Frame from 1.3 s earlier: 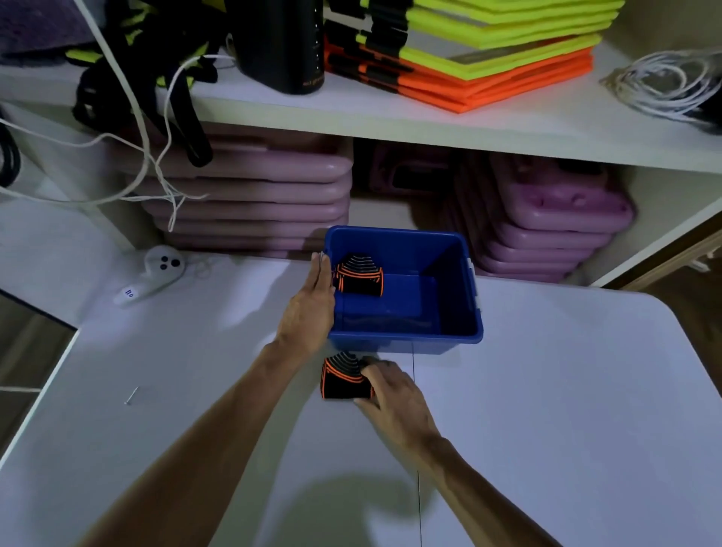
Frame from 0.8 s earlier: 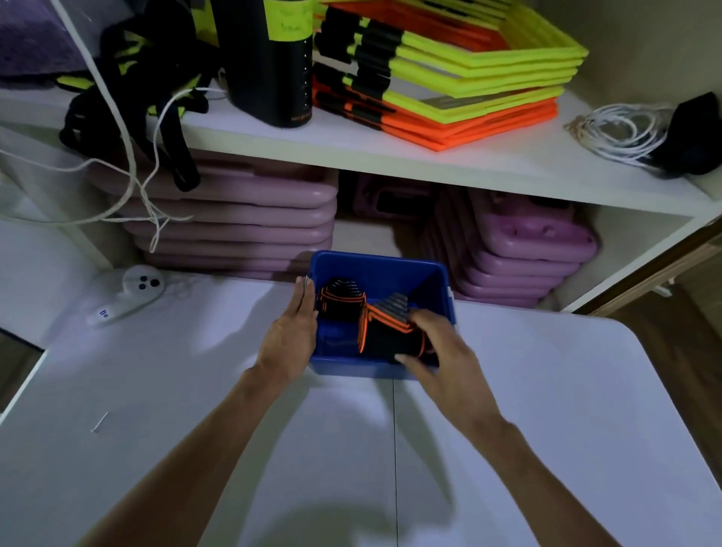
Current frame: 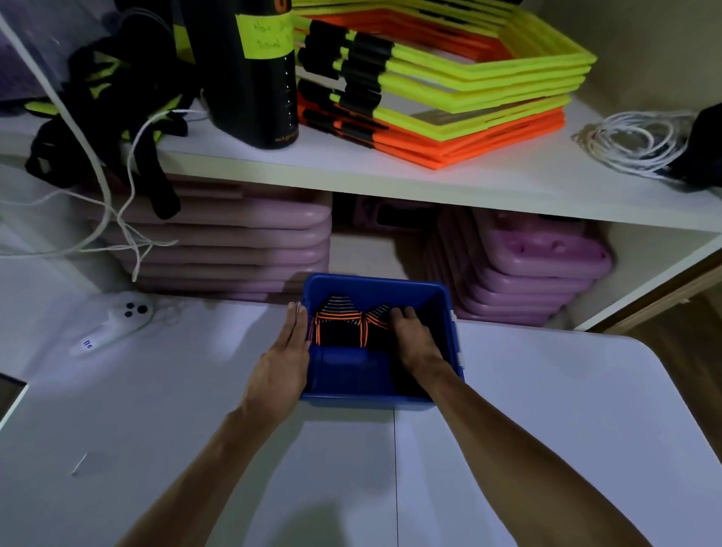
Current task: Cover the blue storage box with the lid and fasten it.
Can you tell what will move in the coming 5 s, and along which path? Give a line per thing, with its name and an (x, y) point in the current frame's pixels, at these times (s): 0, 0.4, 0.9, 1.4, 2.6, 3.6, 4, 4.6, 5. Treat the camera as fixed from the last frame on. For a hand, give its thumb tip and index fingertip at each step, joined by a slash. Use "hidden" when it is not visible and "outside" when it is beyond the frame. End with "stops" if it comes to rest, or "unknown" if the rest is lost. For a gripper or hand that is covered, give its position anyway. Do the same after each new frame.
blue box lid with handle: hidden hidden hidden hidden (414, 292) (380, 342) (378, 342) (375, 344) (371, 347)
gray plastic latch clip: hidden hidden hidden hidden (262, 358) (262, 358) (262, 358) (260, 352) (269, 342)
left hand: (303, 350)/(297, 308) (326, 327)/(306, 293) outside unknown
right hand: (402, 336)/(392, 319) (394, 322)/(408, 312) unknown

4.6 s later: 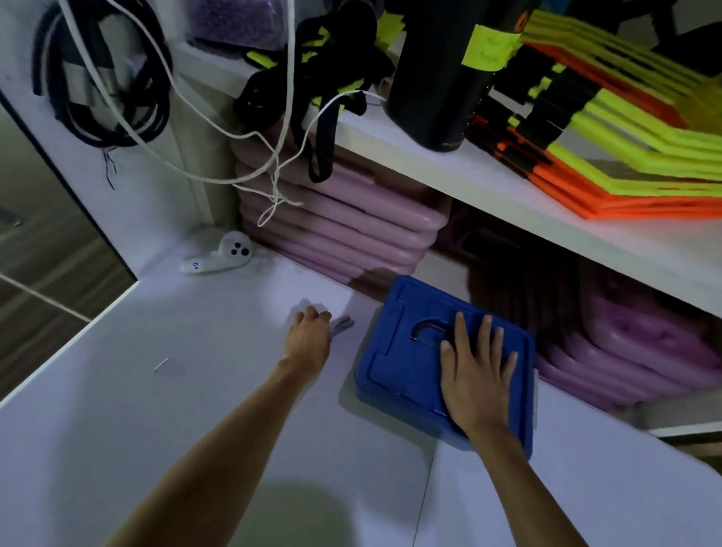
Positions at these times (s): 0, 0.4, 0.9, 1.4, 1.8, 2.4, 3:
blue box lid with handle: (447, 363) (444, 365) (441, 367) (441, 367) (441, 367) (440, 364) (433, 357)
gray plastic latch clip: (333, 328) (348, 323) (362, 314) (367, 319) (371, 320) (383, 313) (383, 325)
left hand: (325, 331)/(324, 317) (333, 332)/(341, 326) (363, 317)/(369, 309) (373, 311)/(374, 318) (382, 321)/(371, 320) (385, 318)/(370, 310) (464, 371)/(460, 326)
right hand: (448, 342)/(465, 314) (401, 340)/(415, 307) (398, 343)/(411, 308) (396, 343)/(410, 307) (398, 342)/(409, 306) (407, 341)/(413, 307) (509, 385)/(511, 386)

